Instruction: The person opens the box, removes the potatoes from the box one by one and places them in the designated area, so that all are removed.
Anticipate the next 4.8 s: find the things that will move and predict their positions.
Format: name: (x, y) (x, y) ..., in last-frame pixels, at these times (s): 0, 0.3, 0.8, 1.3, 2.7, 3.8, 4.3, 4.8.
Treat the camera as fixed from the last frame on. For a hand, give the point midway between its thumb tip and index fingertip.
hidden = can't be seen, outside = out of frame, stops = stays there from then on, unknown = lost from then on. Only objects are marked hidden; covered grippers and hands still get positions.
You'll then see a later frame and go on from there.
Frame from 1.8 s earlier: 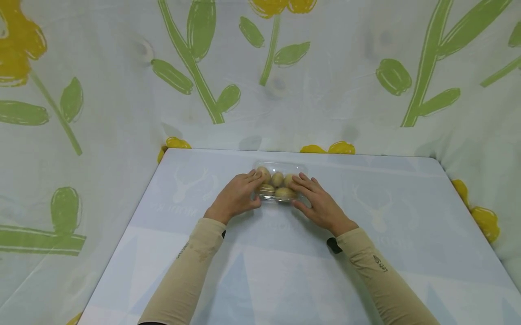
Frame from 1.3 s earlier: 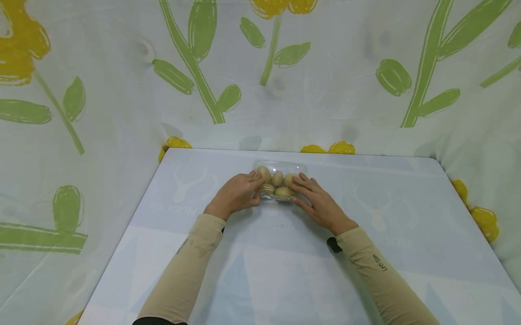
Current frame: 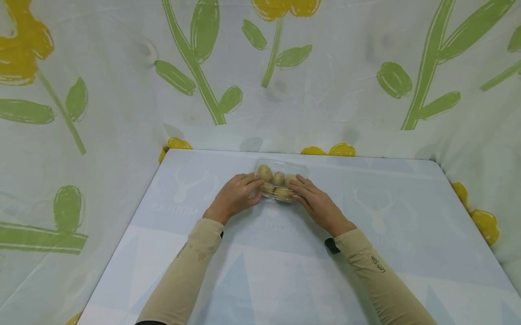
left hand: (259, 187) (261, 185) (260, 185) (258, 182) (255, 166) (255, 144) (257, 151) (257, 158)
right hand: (290, 193) (290, 193) (291, 193) (293, 194) (302, 170) (310, 147) (306, 156) (303, 164)

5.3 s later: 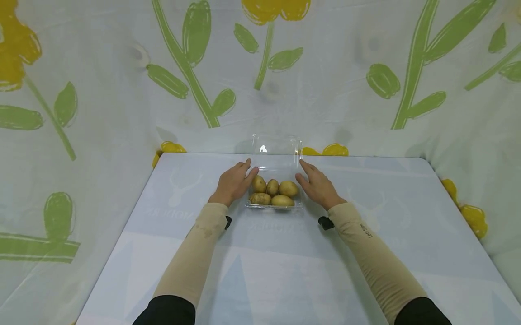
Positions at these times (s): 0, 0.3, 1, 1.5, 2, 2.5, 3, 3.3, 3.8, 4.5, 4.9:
left hand: (251, 164) (250, 165) (245, 174) (252, 190) (253, 194) stops
right hand: (297, 167) (297, 167) (306, 169) (315, 174) (303, 174) (286, 177) (280, 186) (281, 189) (283, 192) (284, 190) (284, 186)

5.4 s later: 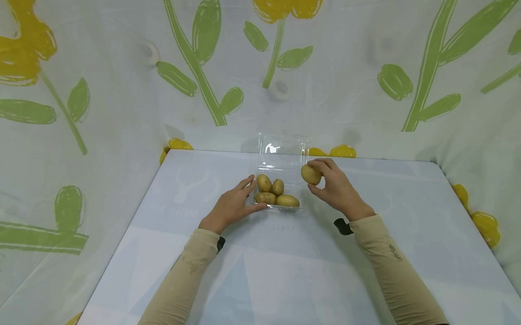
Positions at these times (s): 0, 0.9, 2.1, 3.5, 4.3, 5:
round yellow potato: (311, 174) (338, 180) (335, 185) hidden (336, 185) (336, 185)
right hand: (308, 176) (335, 181) (333, 182) (306, 174) (291, 179) (283, 189)

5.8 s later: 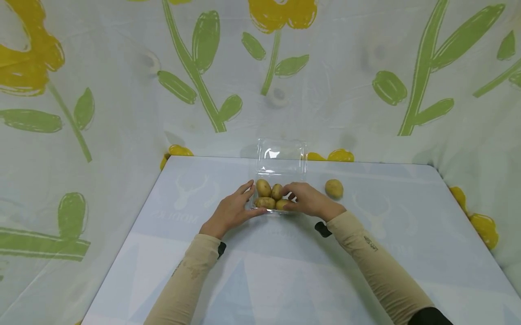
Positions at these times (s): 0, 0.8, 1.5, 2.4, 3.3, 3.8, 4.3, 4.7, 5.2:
oblong yellow potato: (285, 205) (286, 206) (286, 204) (284, 194) (316, 185) (336, 183) (350, 186) (354, 188) (353, 190)
right hand: (281, 203) (279, 206) (278, 204) (281, 197) (310, 187) (332, 184) (344, 186) (349, 188) (348, 190)

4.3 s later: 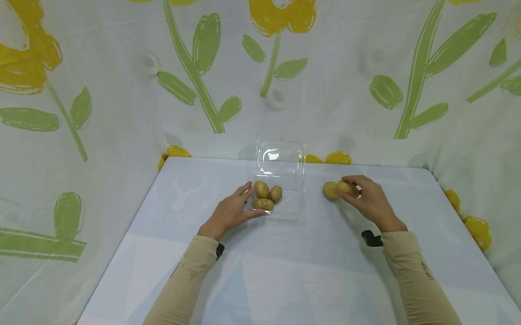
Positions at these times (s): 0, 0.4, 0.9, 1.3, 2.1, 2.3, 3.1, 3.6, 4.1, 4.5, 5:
right hand: (341, 188) (346, 189) (345, 192) (344, 193) (344, 192) (344, 191) (334, 181) (312, 177) (294, 179) (284, 185) (275, 191)

